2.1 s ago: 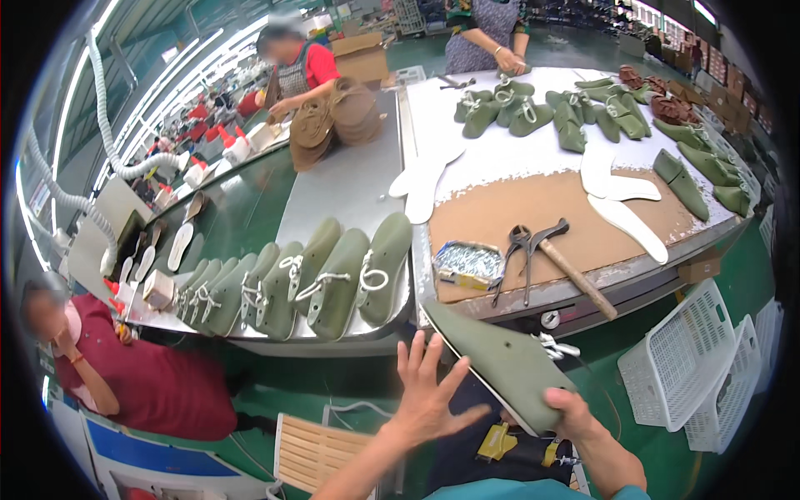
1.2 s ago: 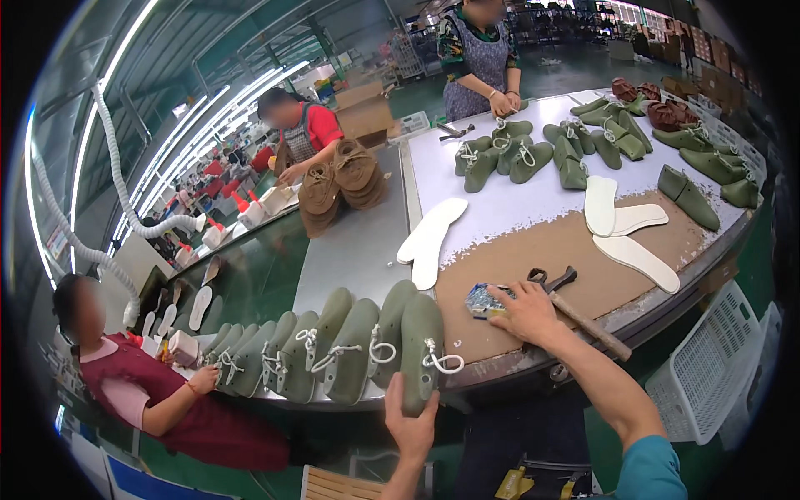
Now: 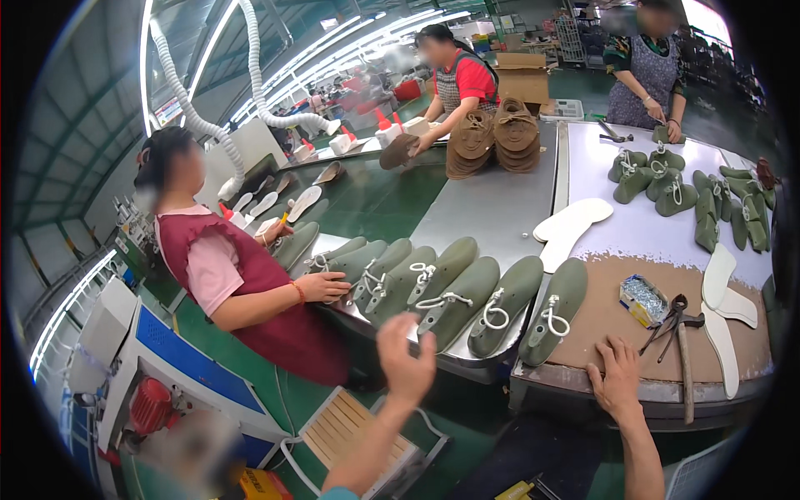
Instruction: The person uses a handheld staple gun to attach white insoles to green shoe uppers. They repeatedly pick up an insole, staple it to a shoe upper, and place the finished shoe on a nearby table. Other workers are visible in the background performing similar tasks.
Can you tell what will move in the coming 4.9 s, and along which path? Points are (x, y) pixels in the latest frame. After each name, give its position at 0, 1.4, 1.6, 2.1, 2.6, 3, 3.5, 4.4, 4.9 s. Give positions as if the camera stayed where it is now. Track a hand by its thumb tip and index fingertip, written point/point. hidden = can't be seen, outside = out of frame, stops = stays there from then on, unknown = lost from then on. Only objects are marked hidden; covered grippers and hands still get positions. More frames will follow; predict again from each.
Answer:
green shoe last with white lace: (556, 310) (556, 310) (556, 310) (567, 301) (492, 296) (442, 292) stops
green shoe last with white lace: (506, 305) (506, 305) (506, 305) (519, 287) (459, 281) (433, 269) stops
green shoe last with white lace: (458, 301) (460, 301) (439, 286) (395, 267) stops
green shoe last with white lace: (441, 272) (436, 269) (414, 259) (373, 260) stops
white insole: (561, 242) (561, 242) (561, 242) (561, 242) (561, 242) (509, 235) (551, 184) (543, 278) (522, 286)
white insole: (580, 215) (580, 215) (580, 215) (580, 215) (580, 215) (580, 215) (580, 215) (566, 289) (541, 294)
left hand: (428, 336)/(415, 317) (469, 307)/(448, 273) (446, 289)/(420, 264) (563, 330)/(561, 290) (490, 323)/(504, 280) (481, 264)/(477, 237) (544, 210)/(530, 196) (533, 318)/(526, 288) (509, 334)/(502, 307)
right hand: (591, 373)/(602, 347) (604, 370)/(609, 346) (601, 371)/(608, 346) (593, 370)/(603, 345) (591, 371)/(603, 348) (585, 372)/(598, 347) (582, 374)/(594, 351) (586, 368)/(597, 345) (642, 211)/(663, 207)

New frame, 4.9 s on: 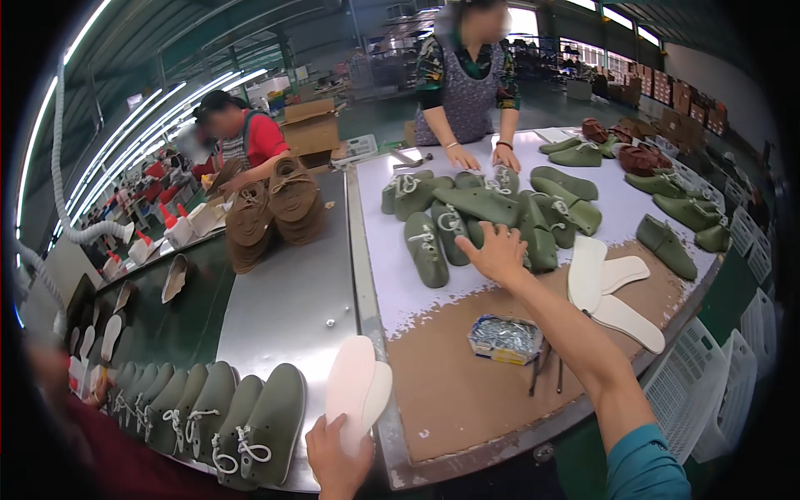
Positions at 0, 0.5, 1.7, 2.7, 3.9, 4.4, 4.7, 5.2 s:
green shoe last with white lace: (485, 240) (483, 263) (465, 414) outside outside hidden hidden hidden
green shoe last with white lace: (451, 232) (438, 229) (465, 289) stops
white insole: (350, 390) (355, 393) (282, 386) (445, 498) outside outside outside outside
white insole: (376, 392) (377, 391) (337, 415) stops
left hand: (366, 440)/(341, 418) (367, 445)/(344, 421) (333, 439)/(300, 422) outside outside/(509, 482) outside/(512, 482) outside/(514, 482) outside
right hand: (463, 241)/(487, 224) (414, 244)/(441, 237) (492, 464)/(510, 428) outside outside outside outside outside

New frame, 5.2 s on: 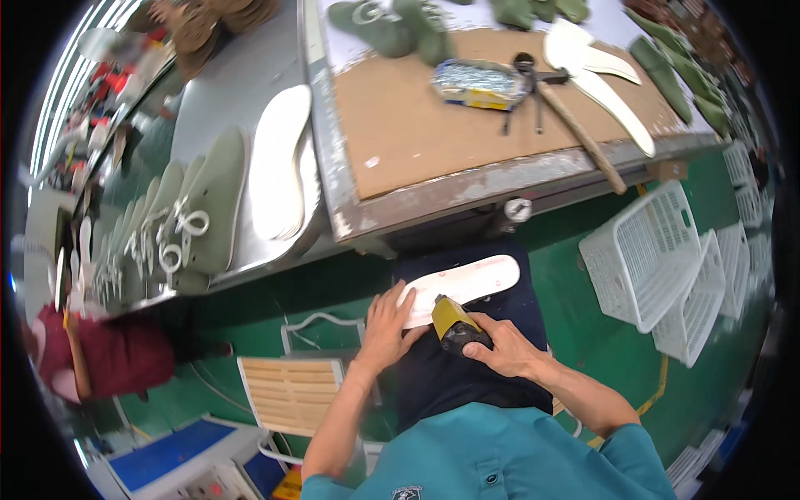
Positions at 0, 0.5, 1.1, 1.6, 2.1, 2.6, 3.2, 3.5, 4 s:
yellow and black staple gun: (459, 326) (442, 333) (488, 356) stops
green shoe last with white lace: hidden hidden (467, 321) (445, 179) (302, 148) (273, 169) stops
green shoe last with white lace: (371, 26) (371, 26) (371, 26) (371, 26) (371, 26) (371, 26) (372, 25) (373, 35) (379, 155)
white insole: (450, 286) (454, 291) (459, 303) hidden hidden hidden hidden hidden hidden
white insole: (278, 161) (278, 161) (278, 161) (271, 156) (222, 132) (275, 44) (269, 75) stops
white insole: (614, 107) (614, 107) (614, 107) (614, 107) (614, 107) (614, 107) (622, 93) (654, 117) (498, 193)
left hand: (424, 328)/(414, 288) (427, 329)/(405, 286) (480, 315)/(496, 271) (313, 197)/(263, 169) (239, 172)/(240, 148) (278, 86)/(256, 79) (391, 20)/(340, 15) (382, 38)/(352, 19) (379, 209)/(346, 153)
right hand: (460, 351)/(466, 315) (444, 361)/(456, 324) (548, 315)/(512, 318) (498, 230)/(472, 189) (306, 210)/(316, 163) (589, 116)/(599, 104) (639, 124)/(642, 103) (660, 162)/(669, 140) (496, 257)/(490, 227)

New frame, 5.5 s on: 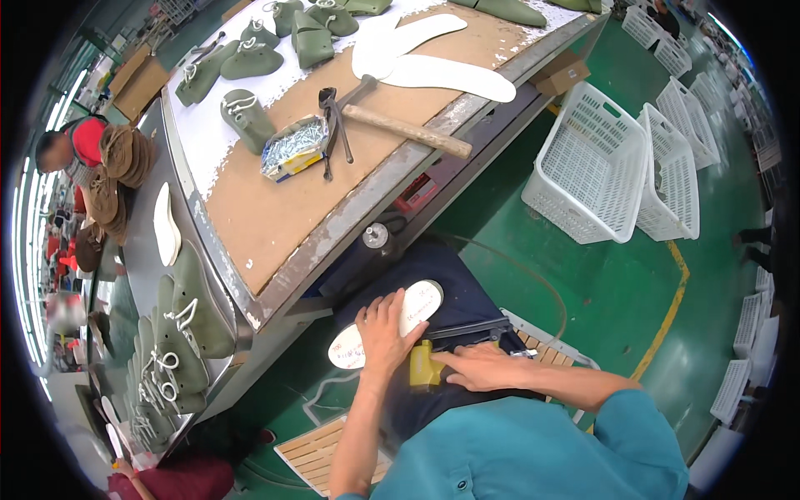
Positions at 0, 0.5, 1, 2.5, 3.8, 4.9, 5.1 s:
yellow and black staple gun: (446, 359) (462, 333) (447, 334) (444, 366) hidden hidden hidden
green shoe last with white lace: hidden hidden hidden (430, 325) (222, 281) stops
white insole: (166, 224) (166, 224) (166, 224) (166, 224) (171, 212) (216, 164) (225, 156)
white insole: (385, 324) (388, 325) (390, 325) (401, 319) hidden hidden hidden
hammer with wooden handle: (396, 126) (396, 126) (396, 126) (396, 126) (398, 124) (451, 88) (451, 88)
left hand: (423, 325)/(401, 291) (425, 327)/(406, 290) (426, 328)/(409, 291) (393, 349)/(357, 313) (191, 224)/(168, 225) (244, 192)/(218, 182) (252, 187)/(225, 176)
right hand: (449, 386)/(438, 351) (467, 365)/(471, 316) (453, 364)/(462, 322) (462, 326)/(460, 327) (391, 158)/(392, 122) (351, 33)/(363, 22) (350, 15)/(367, 5)

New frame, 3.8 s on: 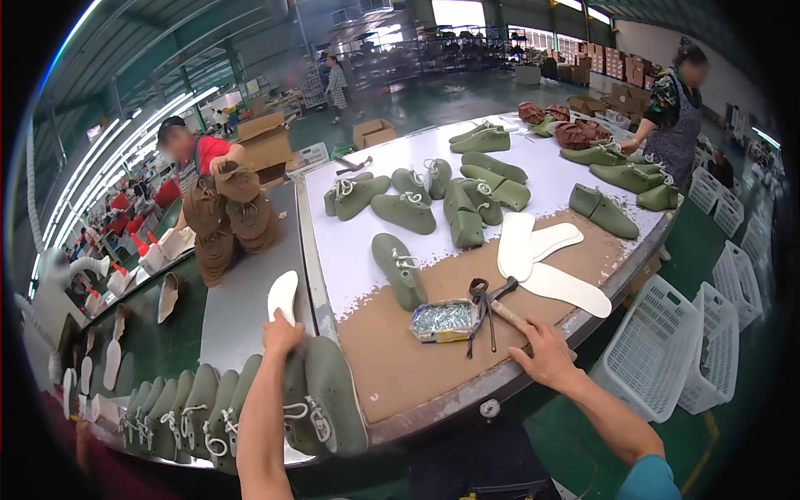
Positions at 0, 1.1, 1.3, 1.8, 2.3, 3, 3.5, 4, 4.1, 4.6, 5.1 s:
yellow and black staple gun: hidden hidden hidden hidden outside outside outside outside outside (521, 478) (480, 492)
green shoe last with white lace: (481, 200) (481, 200) (486, 200) (495, 230) (545, 293) (463, 451) hidden hidden hidden hidden hidden
white insole: (282, 301) (348, 289) (359, 287) (357, 280) (362, 338) (479, 429) (458, 478) (460, 476) (461, 477) (462, 478) (462, 469)
hammer with wooden handle: (520, 322) (559, 300) stops
left hand: (300, 324)/(273, 308) (366, 326)/(344, 305) (376, 326)/(353, 304) (369, 313)/(345, 295) (397, 374)/(360, 348) outside/(375, 473) (497, 476)/(482, 447) (498, 473)/(484, 447) (498, 474)/(485, 447) (497, 475)/(488, 447) (455, 495)/(449, 468)
right hand: (512, 350)/(520, 322) (498, 227)/(506, 218) (493, 202)/(506, 195) (517, 229)/(521, 233) (600, 336)/(579, 324) (494, 494)/(487, 452) (512, 465)/(507, 450) outside outside outside/(529, 473) outside/(496, 487)

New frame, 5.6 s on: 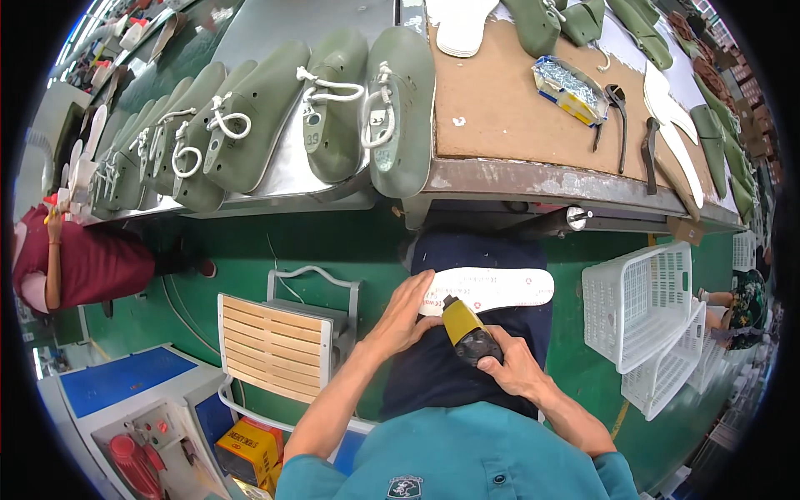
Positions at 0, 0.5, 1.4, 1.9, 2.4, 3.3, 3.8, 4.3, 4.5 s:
yellow and black staple gun: (470, 332) (510, 353) (598, 367) (598, 367) (598, 367) (598, 367) (590, 362) (655, 343) (632, 339)
green shoe last with white lace: (535, 22) (535, 22) (535, 22) (519, 12) (532, 33) hidden hidden hidden hidden
white insole: (684, 160) (684, 160) (684, 160) (669, 156) (709, 156) (474, 298) stops
left hand: (436, 321)/(432, 272) (523, 301)/(549, 245) (273, 11)/outside (547, 32)/outside (529, 55)/(514, 34) (498, 321)/(509, 274) (490, 315)/(507, 273) (491, 316)/(511, 276) (492, 316)/(512, 277)
right hand: (471, 364)/(480, 327) (493, 369)/(506, 337) (664, 205)/(667, 197) (681, 199)/(694, 184) (698, 178)/(696, 159) (523, 326)/(533, 318) (484, 381)/(490, 347) (523, 376)/(534, 335) (518, 371)/(530, 337)

